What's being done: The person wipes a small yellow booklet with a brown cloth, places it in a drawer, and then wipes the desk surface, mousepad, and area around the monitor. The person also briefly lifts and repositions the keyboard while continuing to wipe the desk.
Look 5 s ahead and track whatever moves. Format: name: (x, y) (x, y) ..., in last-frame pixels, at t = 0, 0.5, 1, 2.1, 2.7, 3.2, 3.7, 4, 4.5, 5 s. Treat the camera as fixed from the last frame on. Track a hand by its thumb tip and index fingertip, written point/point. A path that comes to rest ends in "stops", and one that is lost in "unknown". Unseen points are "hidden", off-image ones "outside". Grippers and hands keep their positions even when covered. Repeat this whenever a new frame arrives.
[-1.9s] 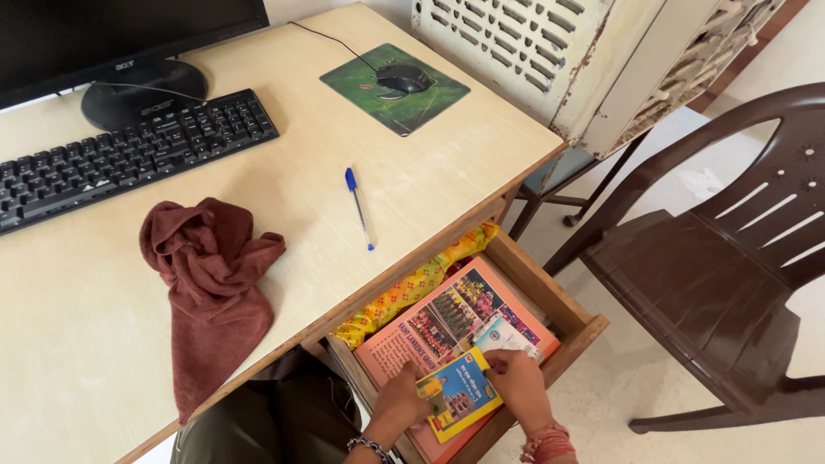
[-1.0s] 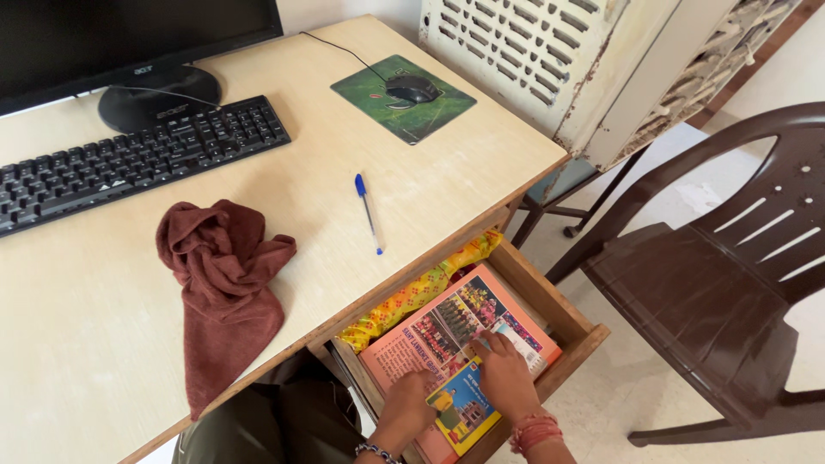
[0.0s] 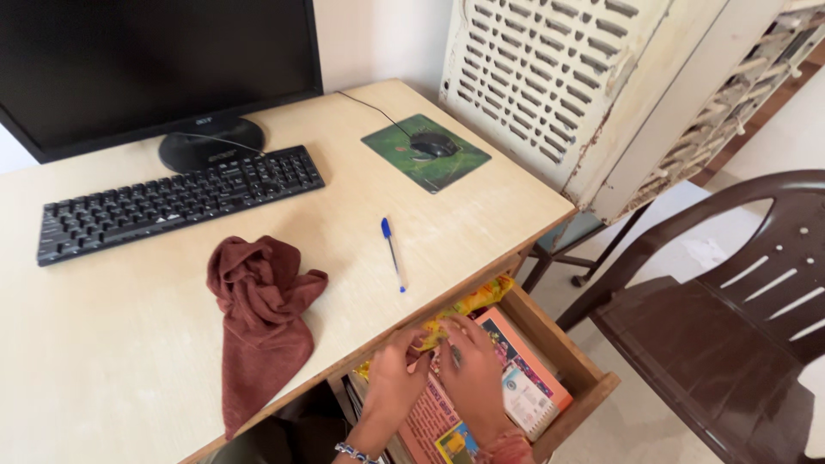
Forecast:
blue-capped pen: (393, 255) (399, 258) (314, 262) (287, 289) (269, 254) (282, 277) (370, 270) (453, 297) (485, 384) (483, 384)
brown cloth: (263, 316) (267, 295) (280, 290) (289, 287) (285, 282) (289, 289) (291, 299) stops
left hand: (426, 356)/(424, 333) (311, 323)/(304, 300) (281, 319)/(239, 304) (284, 314)/(255, 289) (283, 320)/(256, 287) (280, 316)/(261, 296) (280, 325)/(253, 295) (381, 345)/(380, 317) (434, 385)/(437, 365) (442, 413)/(442, 391)
right hand: (444, 341)/(446, 320) (397, 297)/(399, 294) (323, 310)/(324, 282) (297, 327)/(295, 321) (280, 291)/(274, 265) (312, 328)/(295, 306) (367, 319)/(374, 290) (430, 335)/(431, 315) (461, 407)/(464, 399) (463, 411)/(464, 408)

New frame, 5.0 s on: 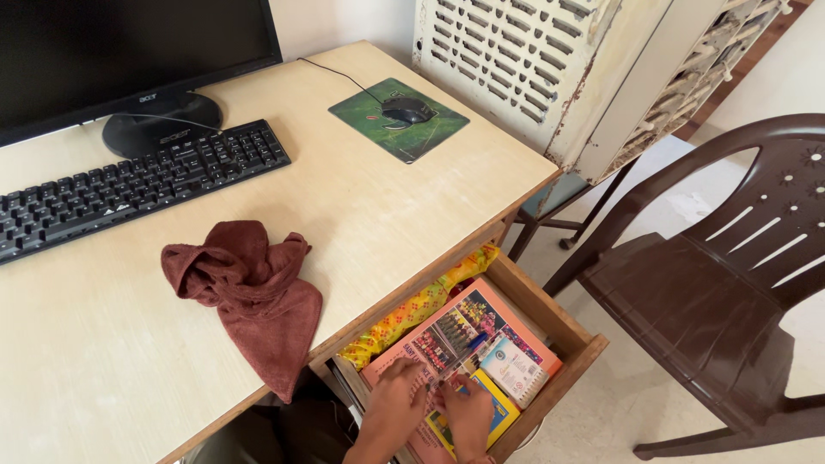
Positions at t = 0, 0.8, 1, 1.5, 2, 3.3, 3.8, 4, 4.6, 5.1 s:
blue-capped pen: (462, 357) (473, 341) (473, 341) (473, 341) (473, 341) hidden hidden hidden hidden hidden
wooden drawer: (468, 362) (467, 355) (469, 351) (466, 348) (459, 340) (438, 318) (435, 313) (434, 313) (438, 308) (438, 304)
left hand: (422, 389)/(421, 367) (471, 427)/(463, 384) (475, 427)/(466, 388) (482, 430)/(473, 389) (465, 437)/(462, 374) (417, 379)/(432, 351) (418, 365)/(423, 338) (417, 363)/(420, 333) (398, 346)/(418, 310) (403, 338)/(420, 298)
right hand: (445, 383)/(447, 380) (548, 377)/(577, 383) (556, 386)/(570, 377) (551, 383)/(565, 374) (538, 367)/(555, 356) (487, 312)/(505, 305) (474, 301)/(475, 299) (470, 294)/(471, 292) (459, 282)/(457, 289) (456, 280)/(457, 280)

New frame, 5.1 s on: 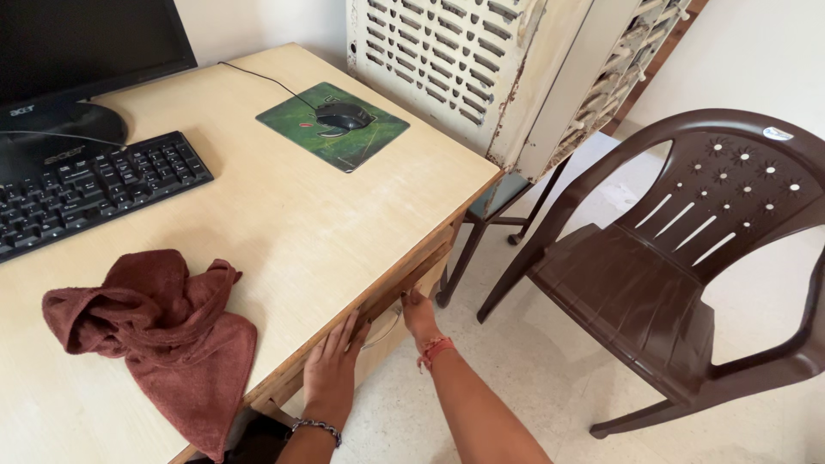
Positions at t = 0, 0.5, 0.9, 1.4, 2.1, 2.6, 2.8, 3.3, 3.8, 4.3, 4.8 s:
brown cloth: (161, 330) (161, 330) (161, 330) (161, 330) (161, 330) (161, 330) (161, 330) (161, 330) (161, 330) (136, 327) (42, 343)
wooden drawer: (384, 325) (380, 327) (377, 336) stops
left hand: (347, 369)/(363, 322) (346, 360)/(360, 317) (328, 385)/(350, 334) (342, 365)/(358, 317) (337, 360)/(328, 315) (335, 365)/(327, 318) (333, 369)/(329, 324) (318, 385)/(324, 336) (267, 388)/(249, 337) (142, 380)/(118, 336) outside
right hand: (404, 295)/(406, 294) (395, 290)/(406, 283) (400, 304)/(399, 312) (362, 341)/(355, 334) (344, 361)/(328, 355) (339, 364)/(326, 350) (337, 363)/(326, 342) (368, 347)/(371, 326) (377, 316)/(369, 291) (157, 388)/(158, 329) outside

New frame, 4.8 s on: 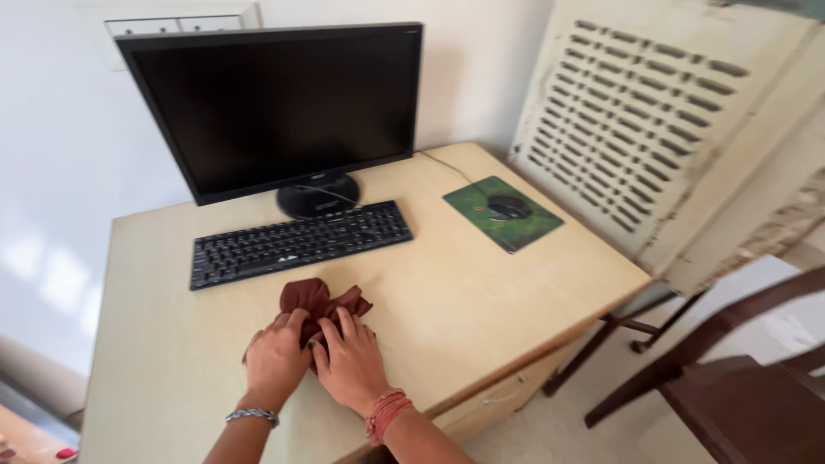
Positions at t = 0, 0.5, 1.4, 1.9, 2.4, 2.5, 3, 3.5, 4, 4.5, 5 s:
brown cloth: (317, 313) (309, 342) (355, 328) (506, 317) (321, 384) (324, 378) (397, 350) (387, 327) (501, 272) (415, 299) (474, 284)
left hand: (312, 340)/(305, 322) (281, 280)/(283, 290) (249, 346)/(238, 323) (256, 396)/(222, 360) (238, 401)/(230, 371) (237, 398)/(231, 362) (240, 399)/(229, 361) (259, 372)/(240, 346) (290, 337)/(236, 325) (320, 340)/(273, 325) (324, 340)/(279, 326)
right hand: (316, 345)/(323, 319) (295, 325)/(311, 297) (269, 344)/(276, 312) (436, 313)/(474, 291) (230, 411)/(274, 366) (248, 390)/(287, 346) (308, 350)/(349, 317) (328, 341)/(350, 303) (446, 258)/(472, 243) (361, 317)/(368, 283) (416, 304)/(432, 274)

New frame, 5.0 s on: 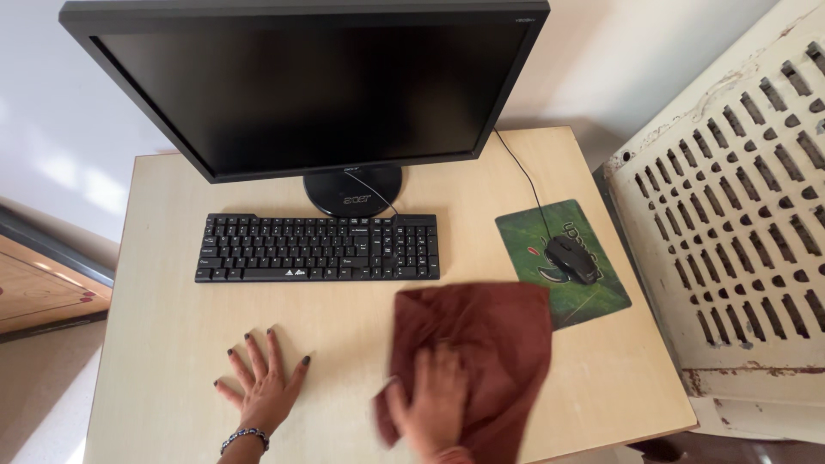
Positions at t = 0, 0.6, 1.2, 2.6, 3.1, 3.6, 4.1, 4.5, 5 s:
brown cloth: (469, 365) (476, 363) (567, 380) (623, 376) (630, 379) stops
left hand: (307, 361)/(270, 331) (303, 360)/(269, 336) (388, 337)/(383, 314) (555, 314)/(515, 262) (552, 303)/(501, 268) (555, 296)/(514, 246) (559, 296)/(512, 249) (568, 291)/(523, 246) (546, 291)/(511, 241)
right hand: (393, 382)/(424, 350) (423, 386)/(445, 347) (512, 354)/(556, 362) (577, 372)/(602, 352) (583, 367)/(611, 347) stops

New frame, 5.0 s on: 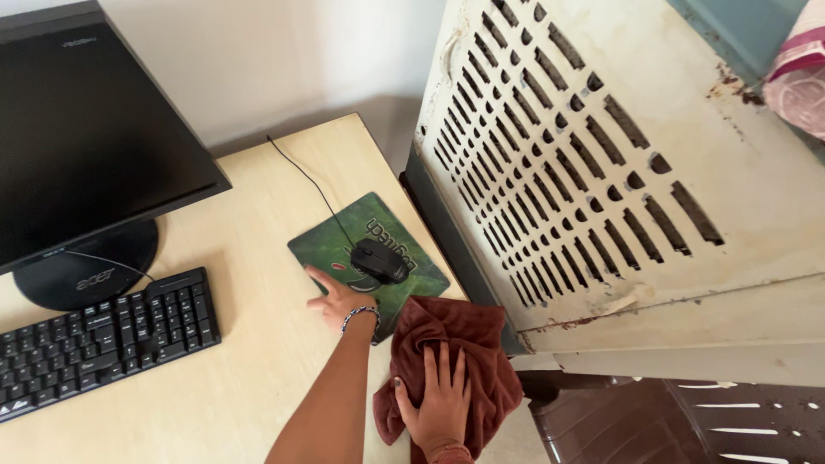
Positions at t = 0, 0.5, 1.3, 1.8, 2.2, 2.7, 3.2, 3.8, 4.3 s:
brown cloth: (449, 371) (450, 374) (449, 376) (410, 303) (381, 229) (365, 201) (402, 294) (380, 222) (357, 175)
green mousepad: (367, 266) (326, 302) (278, 386) (274, 374) (286, 357) (282, 367) (279, 370) (289, 369) (285, 360)
black wired mouse: (379, 262) (338, 297) (285, 344) (281, 331) (290, 328) (288, 326) (288, 327) (292, 326) (289, 318)
left hand: (361, 305)/(302, 267) (311, 331)/(264, 296) (316, 378)/(272, 345) (298, 360)/(257, 334) (308, 355)/(266, 332) (303, 351)/(261, 327) (306, 354)/(258, 331) (310, 350)/(265, 334) (306, 343)/(258, 325)
right hand: (401, 380)/(429, 346) (402, 380)/(429, 346) (390, 393)/(415, 346) (352, 310)/(362, 269) (328, 231)/(337, 194) (319, 202)/(326, 167) (364, 337)/(360, 295) (336, 230)/(338, 195) (316, 184)/(314, 152)

